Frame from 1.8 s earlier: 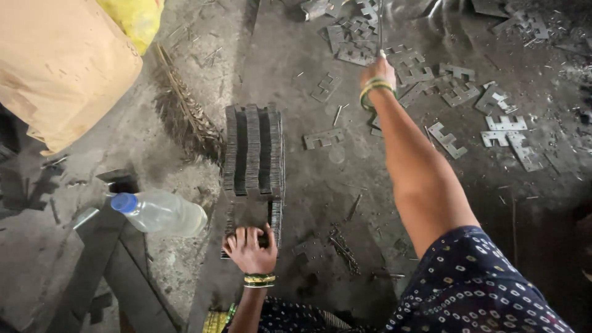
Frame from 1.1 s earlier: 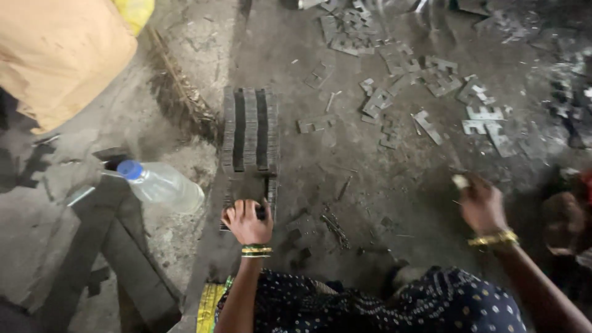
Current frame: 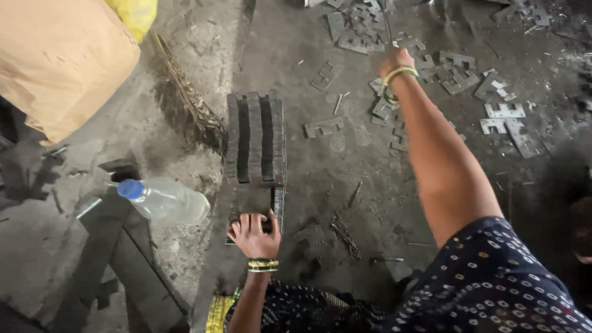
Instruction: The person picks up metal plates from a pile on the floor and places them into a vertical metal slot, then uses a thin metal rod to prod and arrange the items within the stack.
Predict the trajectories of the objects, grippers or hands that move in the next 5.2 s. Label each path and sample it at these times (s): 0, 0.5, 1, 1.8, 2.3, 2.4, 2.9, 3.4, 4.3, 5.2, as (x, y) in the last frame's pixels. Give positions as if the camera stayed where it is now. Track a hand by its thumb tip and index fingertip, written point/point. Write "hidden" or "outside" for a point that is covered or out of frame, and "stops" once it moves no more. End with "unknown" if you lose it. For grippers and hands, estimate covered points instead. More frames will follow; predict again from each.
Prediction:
thin looped metal rod: (387, 20) (434, 70) (424, 64) (416, 94) (382, 27) (390, 30) (449, 165) (429, 102) (444, 87) (396, 104)
left hand: (269, 211)/(263, 220) (269, 215)/(262, 223) (271, 215)/(260, 221) (267, 215)/(259, 222) (269, 212)/(264, 223) (268, 212)/(262, 222) (267, 211)/(260, 222) (273, 215)/(264, 224) (277, 215)/(268, 220) (293, 224)/(281, 221)
right hand: (390, 68)/(393, 62) (438, 106)/(443, 109) (440, 121)/(441, 120) (447, 151)/(444, 143) (398, 64)/(398, 58) (417, 76)/(416, 68) (505, 269)/(503, 265) (452, 167)/(453, 169) (476, 154)/(473, 142) (437, 181)/(441, 177)

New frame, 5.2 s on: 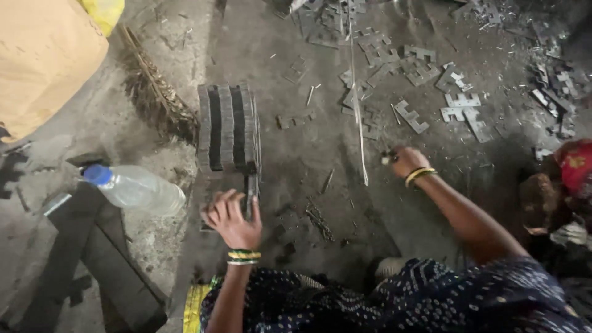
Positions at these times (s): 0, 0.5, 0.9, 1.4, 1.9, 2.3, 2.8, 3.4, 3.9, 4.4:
thin looped metal rod: (355, 93) (358, 85) (365, 41) (388, 82) (374, 29) (370, 51) (372, 134) (358, 44) (363, 103) (370, 102)
left hand: (256, 198)/(245, 196) (368, 166)/(353, 163) (380, 79)/(384, 84) (412, 149)/(417, 167) (385, 56)/(394, 69) (383, 87)/(389, 98) (395, 212)/(401, 233) (366, 66)/(374, 78) (390, 164)/(394, 180) (387, 154)/(390, 169)
right hand: (392, 162)/(396, 159) (363, 170)/(369, 169) (388, 110)/(383, 111) (421, 217)/(418, 205) (394, 92)/(390, 87) (395, 121)/(392, 117) (406, 247)/(406, 233) (377, 103)/(372, 101) (408, 222)/(404, 210) (398, 219)/(395, 201)

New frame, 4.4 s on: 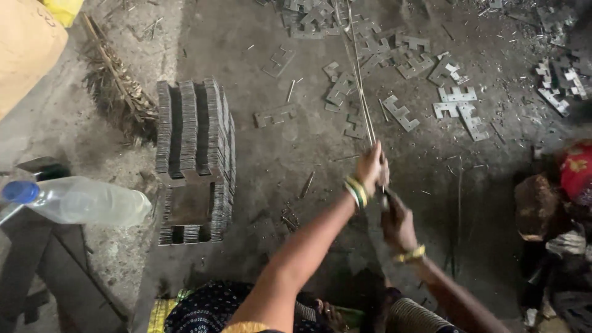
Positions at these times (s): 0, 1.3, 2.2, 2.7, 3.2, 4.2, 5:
thin looped metal rod: (360, 88) (426, 181) (414, 203) (403, 190) (412, 160) (483, 149) (483, 149)
dark cloth rag: hidden hidden outside outside (545, 228) (383, 179) (407, 124)
left hand: (378, 144)/(381, 160) (359, 184)/(370, 195) (364, 206)/(351, 210) (365, 207)/(368, 217) (353, 169)/(384, 170) (342, 137)/(380, 130) (360, 162)/(383, 158)
right hand: (389, 213)/(386, 194) outside outside unknown

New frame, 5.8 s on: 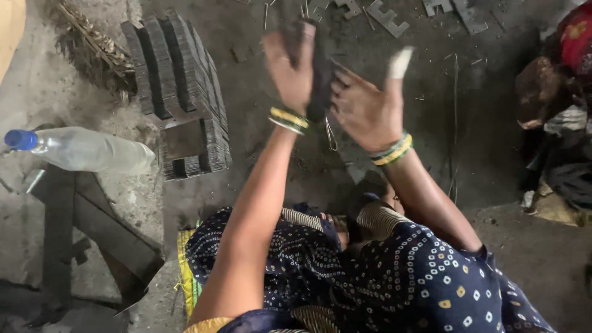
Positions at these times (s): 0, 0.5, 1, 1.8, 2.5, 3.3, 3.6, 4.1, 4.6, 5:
thin looped metal rod: (313, 37) (313, 37) (313, 37) (313, 37) (317, 24) outside (329, 16) outside outside outside
dark cloth rag: (313, 65) (318, 73) (353, 101) (386, 76) (337, 66) (351, 104) (396, 198) hidden hidden hidden
left hand: (305, 37)/(282, 32) (331, 41)/(308, 36) (369, 79)/(343, 56) (335, 116)/(322, 116) (362, 126)/(358, 130) (336, 43)/(340, 47) (329, 37)/(335, 42) (335, 65)/(345, 72) (339, 27)/(328, 29) outside
right hand: (403, 56)/(333, 63) (372, 81)/(340, 72) (370, 94)/(360, 78) (412, 63)/(392, 55) (330, 52)/(338, 47) (343, 91)/(343, 86) (401, 184)/(398, 174) (493, 206)/(493, 186) (355, 51)/(349, 41) (352, 1)/outside

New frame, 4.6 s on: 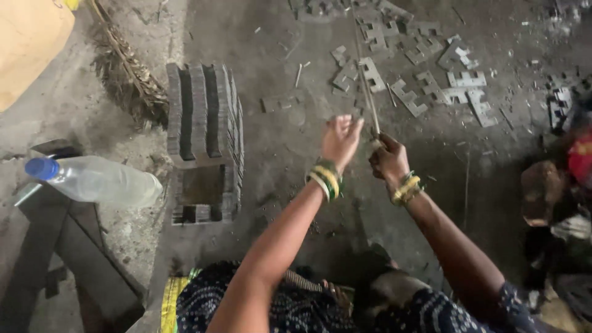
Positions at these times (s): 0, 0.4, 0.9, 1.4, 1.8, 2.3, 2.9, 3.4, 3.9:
thin looped metal rod: (365, 81) (359, 31) (361, 62) (362, 66) (370, 75) (389, 147) (383, 30) (370, 32) (352, 40)
left hand: (365, 123)/(353, 120) (379, 60)/(378, 62) (385, 112)/(387, 120) (395, 122)/(389, 122) (398, 122)/(392, 128) (425, 224)/(420, 224) (408, 59)/(403, 74) (394, 78)/(399, 79) (392, 78)/(390, 83)
right hand: (376, 146)/(371, 135) (381, 104)/(380, 80) (401, 170)/(397, 151) (413, 175)/(407, 155) (406, 178)/(404, 157) (422, 238)/(422, 223) (417, 105)/(414, 88) (397, 122)/(394, 90) (402, 118)/(390, 88)

